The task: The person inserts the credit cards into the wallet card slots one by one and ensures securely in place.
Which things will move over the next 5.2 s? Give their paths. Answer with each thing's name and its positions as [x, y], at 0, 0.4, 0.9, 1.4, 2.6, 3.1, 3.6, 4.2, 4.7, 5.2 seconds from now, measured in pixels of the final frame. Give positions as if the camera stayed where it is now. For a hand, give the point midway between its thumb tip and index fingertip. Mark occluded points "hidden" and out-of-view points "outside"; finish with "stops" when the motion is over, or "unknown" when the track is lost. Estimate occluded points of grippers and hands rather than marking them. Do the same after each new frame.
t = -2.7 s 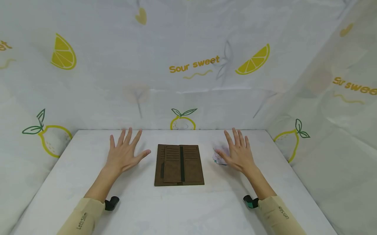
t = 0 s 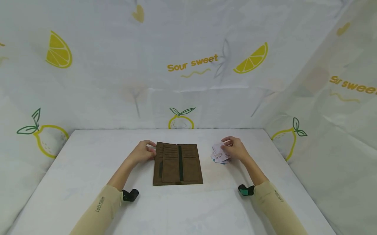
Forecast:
pale pink patterned card: [220, 152] [214, 149] [201, 147] [195, 148] [189, 151] [190, 152] [189, 153] [189, 156] stops
right hand: [227, 145] [222, 140] [210, 139] [203, 140] [198, 145] [199, 147] [198, 149] [198, 153] [198, 156] [199, 158]

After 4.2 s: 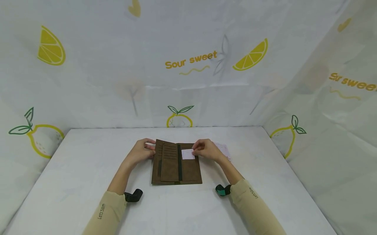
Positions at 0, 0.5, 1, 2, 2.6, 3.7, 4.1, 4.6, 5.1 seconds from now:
pale pink patterned card: [223, 151] [223, 151] [223, 151] [223, 151] [223, 151] [222, 149] [213, 145] [194, 146] [177, 145]
right hand: [197, 152] [197, 155] [198, 157] [216, 142] [229, 145] [231, 143] [225, 140] [205, 140] [187, 139]

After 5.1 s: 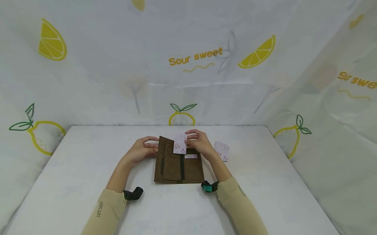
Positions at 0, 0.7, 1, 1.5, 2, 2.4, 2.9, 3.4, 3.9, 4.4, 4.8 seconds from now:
pale pink patterned card: [180, 144] [175, 146] [173, 147] [172, 148] [172, 149] [172, 152] [172, 154] stops
right hand: [190, 138] [184, 140] [181, 141] [181, 144] [182, 147] [181, 150] [181, 153] [181, 155] [184, 150] [214, 142] [227, 146]

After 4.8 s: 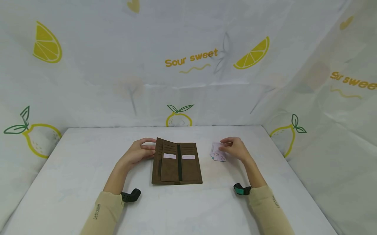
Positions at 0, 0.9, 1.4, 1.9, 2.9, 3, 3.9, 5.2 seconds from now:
pale pink patterned card: [219, 151] [218, 151] [219, 149] [220, 148] [198, 144] [195, 144] [188, 147] [188, 153]
right hand: [224, 146] [226, 149] [226, 149] [228, 149] [206, 138] [204, 138] [196, 143] [197, 152]

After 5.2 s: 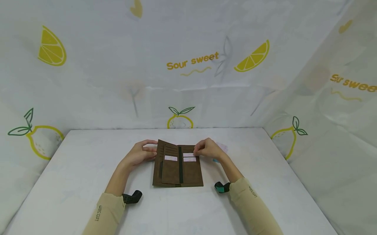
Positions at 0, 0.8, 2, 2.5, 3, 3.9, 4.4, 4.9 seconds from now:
pale pink patterned card: [222, 148] [222, 148] [220, 148] [204, 146] [187, 144] [174, 146] [171, 147] [171, 149]
right hand: [198, 153] [224, 146] [225, 145] [209, 140] [193, 138] [180, 140] [177, 141] [177, 144]

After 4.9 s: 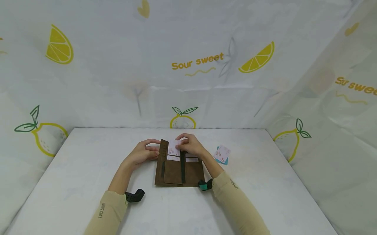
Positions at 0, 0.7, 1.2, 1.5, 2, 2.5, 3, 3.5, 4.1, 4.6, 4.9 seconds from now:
pale pink patterned card: [223, 154] [223, 154] [223, 154] [223, 154] [223, 154] [223, 154] [223, 154] [223, 153] [222, 150] [212, 145] [203, 144]
right hand: [180, 144] [179, 152] [179, 153] [179, 152] [186, 147] [209, 143] [227, 147] [230, 153] [231, 147] [221, 140] [211, 138]

